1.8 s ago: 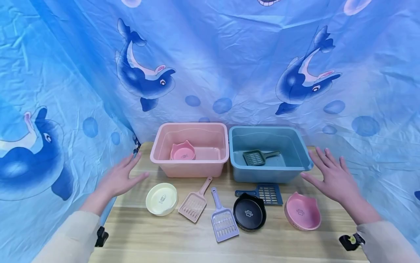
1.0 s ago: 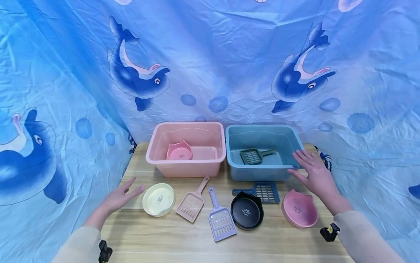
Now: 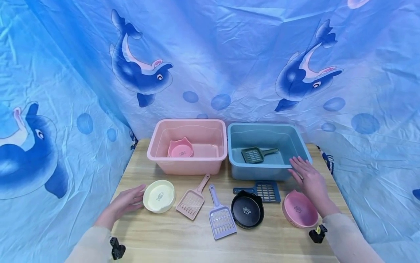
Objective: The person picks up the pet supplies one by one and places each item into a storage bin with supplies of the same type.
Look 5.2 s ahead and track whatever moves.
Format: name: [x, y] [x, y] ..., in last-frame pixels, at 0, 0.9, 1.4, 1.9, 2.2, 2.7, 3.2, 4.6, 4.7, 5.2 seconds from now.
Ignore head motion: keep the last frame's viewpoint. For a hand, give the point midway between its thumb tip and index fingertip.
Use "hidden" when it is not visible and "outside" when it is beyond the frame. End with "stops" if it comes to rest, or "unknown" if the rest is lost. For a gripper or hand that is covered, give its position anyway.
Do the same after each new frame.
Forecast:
cream pet bowl: [159, 197] [159, 197] [159, 197] [159, 195] [159, 196] [158, 197] [147, 191] [195, 136] [196, 137] [203, 142]
left hand: [138, 189] [139, 186] [145, 185] [146, 189] [146, 189] [144, 190] [134, 182] [184, 125] [185, 126] [194, 132]

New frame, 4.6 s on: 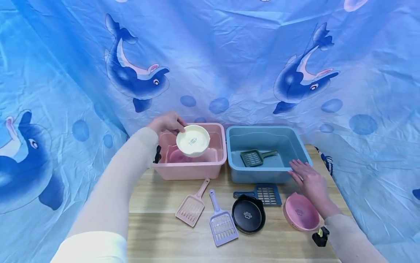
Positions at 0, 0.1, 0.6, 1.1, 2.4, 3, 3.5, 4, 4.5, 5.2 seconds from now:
cream pet bowl: [193, 141] [194, 141] [201, 147] [205, 148] [205, 155] stops
left hand: [181, 130] [183, 130] [192, 136] [196, 138] [201, 138] [193, 132] [187, 140] [187, 156] [196, 177] [214, 190]

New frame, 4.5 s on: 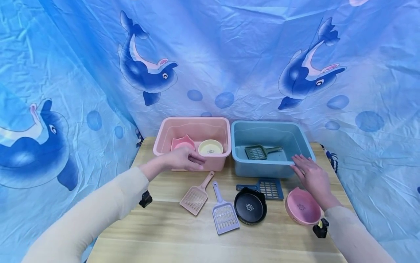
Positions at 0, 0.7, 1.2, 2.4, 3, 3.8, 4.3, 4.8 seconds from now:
black cat-ear pet bowl: [250, 206] [250, 206] [250, 206] [250, 205] [250, 205] [247, 204] [235, 194] [215, 167]
left hand: [200, 167] [217, 181] [227, 186] [236, 197] [236, 197] [232, 195] [221, 182] [202, 154]

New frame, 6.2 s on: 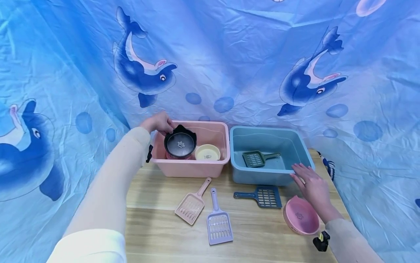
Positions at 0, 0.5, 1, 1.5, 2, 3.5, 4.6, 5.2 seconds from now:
black cat-ear pet bowl: [180, 143] [179, 149] [180, 150] [178, 152] [183, 154] stops
left hand: [168, 130] [169, 136] [170, 137] [170, 138] [171, 135] [158, 160] stops
right hand: [290, 173] [290, 173] [290, 172] [290, 172] [289, 172] [290, 174] [297, 173] [311, 185]

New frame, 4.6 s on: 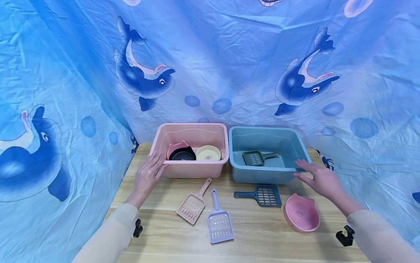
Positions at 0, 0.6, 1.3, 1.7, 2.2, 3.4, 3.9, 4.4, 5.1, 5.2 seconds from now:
right hand: [294, 171] [308, 182] [312, 193] [316, 198] [316, 199] [311, 196] [309, 197] [307, 201] [306, 204] [306, 204]

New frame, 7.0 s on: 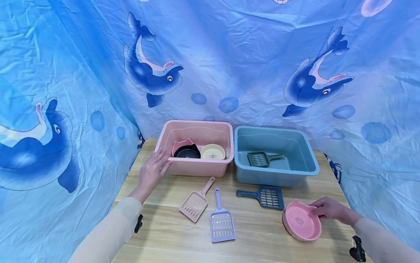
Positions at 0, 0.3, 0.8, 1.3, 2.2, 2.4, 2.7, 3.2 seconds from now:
pink cat-ear pet bowl: [302, 221] [303, 221] [296, 203] [261, 163] [220, 143] [218, 144] [215, 145] [214, 150]
right hand: [308, 212] [309, 211] [295, 189] [258, 148] [216, 130] [214, 130] [213, 134] [208, 139]

